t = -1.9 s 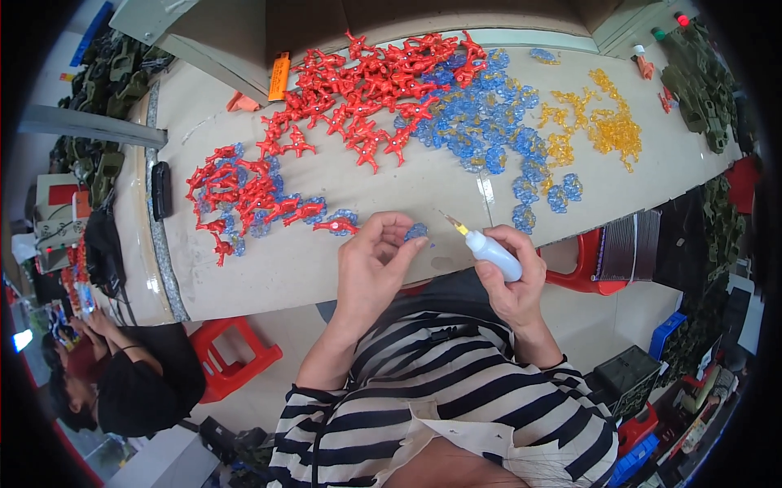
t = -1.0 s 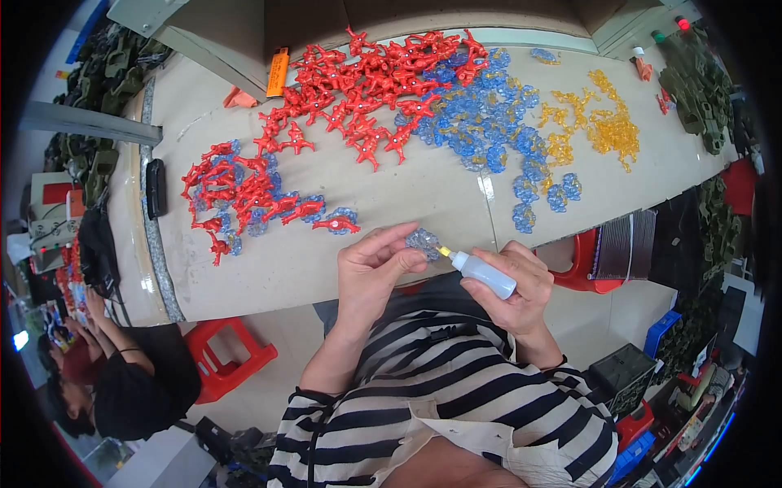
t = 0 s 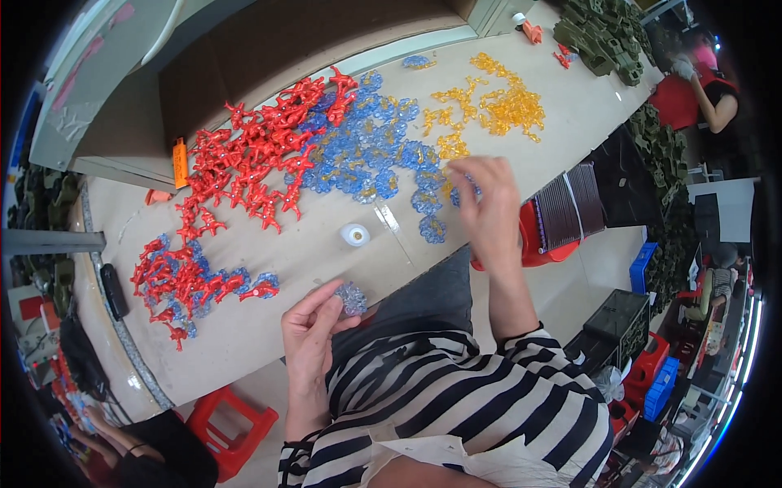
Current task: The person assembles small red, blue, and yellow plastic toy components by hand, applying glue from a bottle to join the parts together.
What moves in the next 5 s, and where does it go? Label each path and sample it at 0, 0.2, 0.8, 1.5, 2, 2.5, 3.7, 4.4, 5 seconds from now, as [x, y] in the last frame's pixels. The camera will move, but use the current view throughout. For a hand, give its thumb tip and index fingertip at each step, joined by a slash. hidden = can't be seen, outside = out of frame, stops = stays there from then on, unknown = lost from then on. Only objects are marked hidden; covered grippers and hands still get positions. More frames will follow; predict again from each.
white glue bottle with yellow nozzle: [354, 235] [354, 235] [354, 235] [354, 235] [354, 235] [354, 235] [395, 238] [387, 291] [367, 288]
translucent blue plastic piece: [352, 298] [359, 300] [358, 295] [355, 295] [357, 298] [356, 293] hidden [397, 247] [397, 247]
red plastic figure: [291, 199] [291, 199] [291, 199] [291, 199] [291, 199] [291, 199] [294, 246] [324, 301] [333, 303]
red figure on blue base: [262, 288] [262, 288] [262, 288] [262, 288] [262, 288] [262, 288] [242, 284] [234, 289] [234, 289]
left hand: [334, 299]/[338, 280] [343, 299]/[347, 280] [351, 300]/[350, 277] [353, 304]/[350, 285] [354, 303]/[355, 285] [352, 297]/[353, 278] [298, 256]/[286, 242] [321, 308]/[319, 292] [340, 314]/[331, 288]
right hand: [463, 176]/[459, 163] [468, 160]/[466, 152] [379, 299]/[375, 285] [375, 304]/[368, 291] [374, 309]/[370, 296] [372, 306]/[368, 288] [394, 255]/[401, 223] [379, 304]/[378, 272] [361, 308]/[354, 271]

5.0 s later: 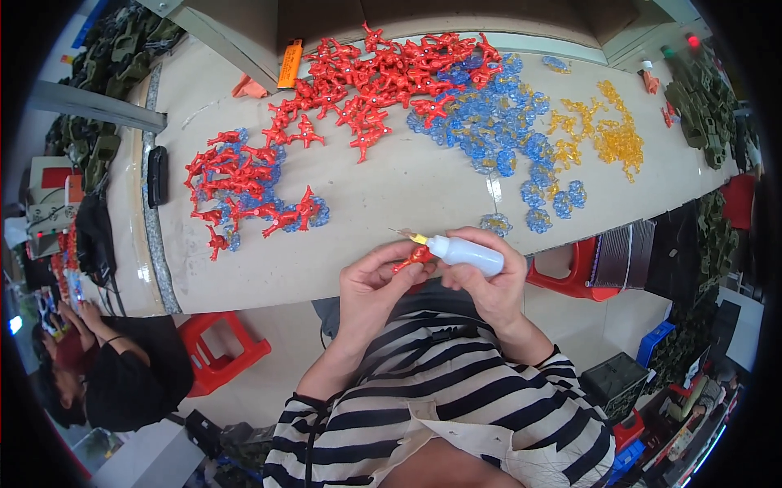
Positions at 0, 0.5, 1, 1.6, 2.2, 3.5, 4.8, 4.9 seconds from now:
white glue bottle with yellow nozzle: [467, 254] [478, 277] [478, 274] [482, 271] [407, 202] [396, 196] stops
red plastic figure: [417, 257] [398, 250] [402, 251] [407, 252] [383, 255] [407, 269] [422, 289] [422, 289]
blue plastic piece with yellow insert: [506, 162] [506, 162] [506, 162] [506, 162] [506, 162] [433, 243] [449, 276] [450, 277]
left hand: [415, 271]/[415, 242] [400, 259]/[398, 235] unknown
right hand: [449, 272]/[454, 233] [458, 286]/[470, 251] [462, 284]/[473, 252] [463, 280]/[474, 249] [410, 219]/[414, 190] [446, 252]/[447, 237] [450, 281]/[441, 256] [451, 281]/[444, 259]

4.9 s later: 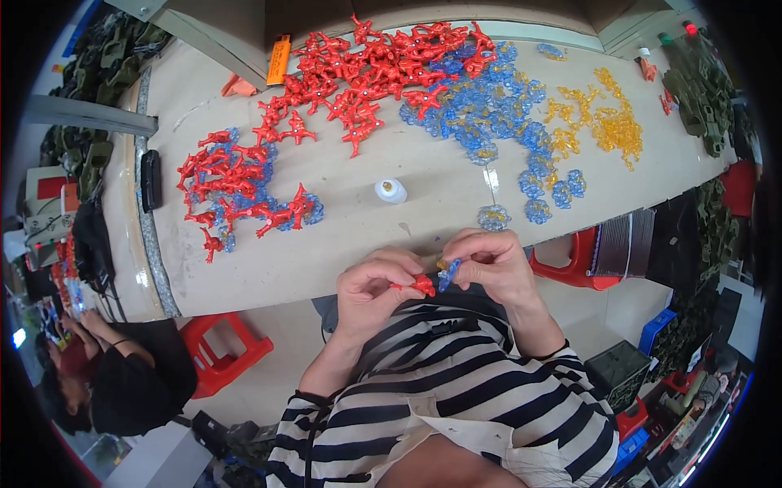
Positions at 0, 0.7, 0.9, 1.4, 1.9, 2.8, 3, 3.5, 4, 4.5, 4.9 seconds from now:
white glue bottle with yellow nozzle: [391, 190] [391, 190] [391, 190] [391, 190] [391, 190] [391, 190] [391, 190] [391, 190] [475, 228] [500, 272] [477, 269]
red plastic figure: [420, 285] [421, 288] [418, 284] [420, 296] [417, 289] [433, 299] [425, 298] [325, 207] [313, 212] stops
blue plastic piece with yellow insert: [448, 272] [441, 292] [437, 292] [432, 310] [430, 304] [441, 306] [433, 304] [322, 213] stops
red plastic figure: [356, 137] [356, 137] [356, 137] [356, 137] [356, 137] [356, 137] [356, 137] [356, 137] [400, 189] [395, 242] [392, 248]
left hand: [420, 294]/[412, 280] [420, 293]/[414, 287] [417, 288]/[412, 282] [418, 305]/[417, 297] [416, 300]/[418, 294] [420, 297]/[430, 293] [413, 294]/[420, 291] [332, 215]/[320, 188] [395, 208]/[399, 183] [397, 249]/[397, 230] [380, 249]/[394, 234]
right hand: [450, 276]/[441, 254] [444, 294]/[438, 278] [440, 292]/[438, 276] [438, 307]/[437, 294] [441, 306]/[440, 292] [441, 301]/[444, 289] [438, 299]/[437, 285] [398, 209]/[404, 174] [461, 239]/[472, 204] [473, 278]/[488, 246] [454, 279]/[466, 249]

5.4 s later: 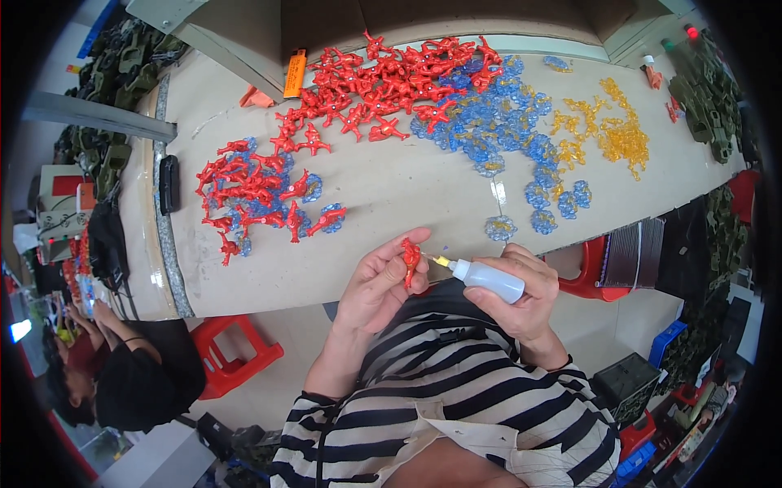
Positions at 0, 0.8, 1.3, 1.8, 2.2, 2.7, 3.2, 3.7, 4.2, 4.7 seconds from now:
white glue bottle with yellow nozzle: [489, 279] [497, 253] [406, 210] stops
red plastic figure: [411, 257] [401, 263] [385, 272] [413, 275] [417, 270] [421, 272] [411, 288] [423, 287] [429, 295] [421, 293]
blue plastic piece with yellow insert: [490, 166] [490, 166] [490, 166] [490, 166] [475, 185] [432, 255] [438, 274] [435, 290] [431, 298] [433, 305]
left hand: [398, 258]/[421, 231] [395, 270]/[412, 233] [379, 278]/[388, 247] [408, 280]/[419, 247] [412, 276]/[426, 247] [416, 278]/[429, 249] [411, 292]/[413, 276] [421, 290]/[423, 282] [425, 293]/[428, 289] [421, 295]/[419, 290]
right hand: [468, 289]/[477, 261] [476, 267]/[486, 234] [446, 219]/[452, 193] [494, 188]/[504, 168] [482, 198]/[490, 174] [444, 263]/[432, 229] [446, 278]/[437, 262] [448, 292]/[440, 276] [443, 298]/[440, 284] [438, 311]/[440, 292]

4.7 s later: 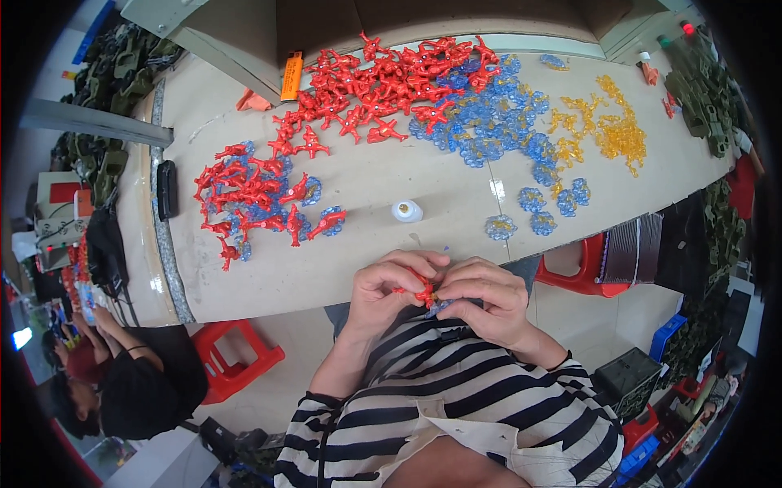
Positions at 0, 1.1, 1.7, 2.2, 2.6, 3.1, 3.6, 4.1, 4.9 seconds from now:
white glue bottle with yellow nozzle: [407, 211] [407, 211] [405, 217] [409, 222] [431, 216] [470, 226] [469, 276] [467, 276] [462, 216]
red plastic figure: [423, 294] [381, 250] hidden hidden hidden hidden hidden hidden hidden
red plastic figure: hidden hidden hidden hidden [393, 225] [389, 237] [382, 259] [380, 262] [377, 266]
left hand: [423, 296]/[421, 290] [382, 261]/[380, 243] [275, 197]/[264, 192] [325, 132]/[297, 109] [376, 238]/[360, 194] [399, 246]/[390, 224] [397, 268]/[383, 247] unknown
right hand: [440, 311]/[442, 292] [438, 260]/[446, 225] [407, 232]/[410, 207] [412, 234]/[415, 211] [424, 231]/[432, 205] [457, 238]/[466, 206] [450, 287]/[459, 253] [447, 287]/[457, 255] [457, 225]/[463, 196]

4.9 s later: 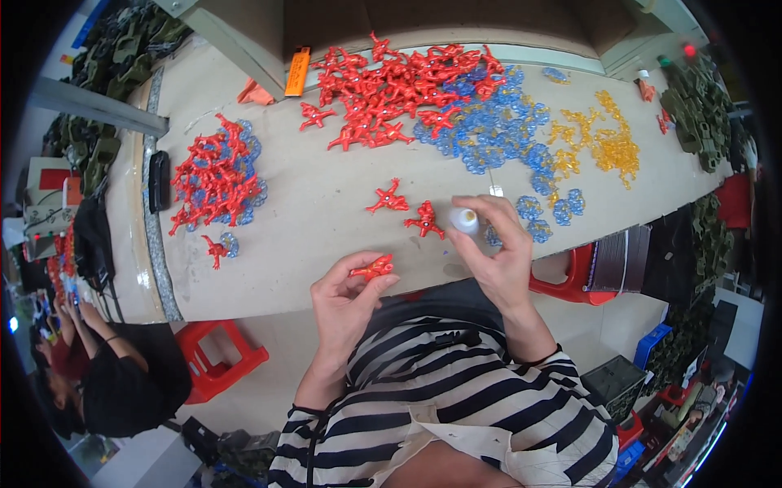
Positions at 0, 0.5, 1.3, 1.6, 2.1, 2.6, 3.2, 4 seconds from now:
white glue bottle with yellow nozzle: [464, 221] [435, 201] stops
red plastic figure: [375, 268] [386, 273] [404, 270] [400, 272] [413, 284] [418, 289] [416, 283] [418, 301]
blue plastic piece with yellow insert: hidden hidden [448, 262] [441, 272] [441, 290] [439, 295] [434, 299] [428, 321]
left hand: [390, 277]/[381, 258] [367, 268]/[385, 259] [386, 273]/[399, 240] [386, 279]/[388, 243] [403, 292]/[393, 281] [408, 296]/[404, 297] [424, 297]/[420, 290] [417, 315]/[417, 307]
right hand: [458, 230]/[465, 202] [506, 165]/[504, 143] [436, 285]/[433, 244] [443, 280]/[435, 254] [441, 289]/[437, 273] [439, 292]/[435, 277] [434, 303]/[440, 281] [425, 324]/[436, 303]

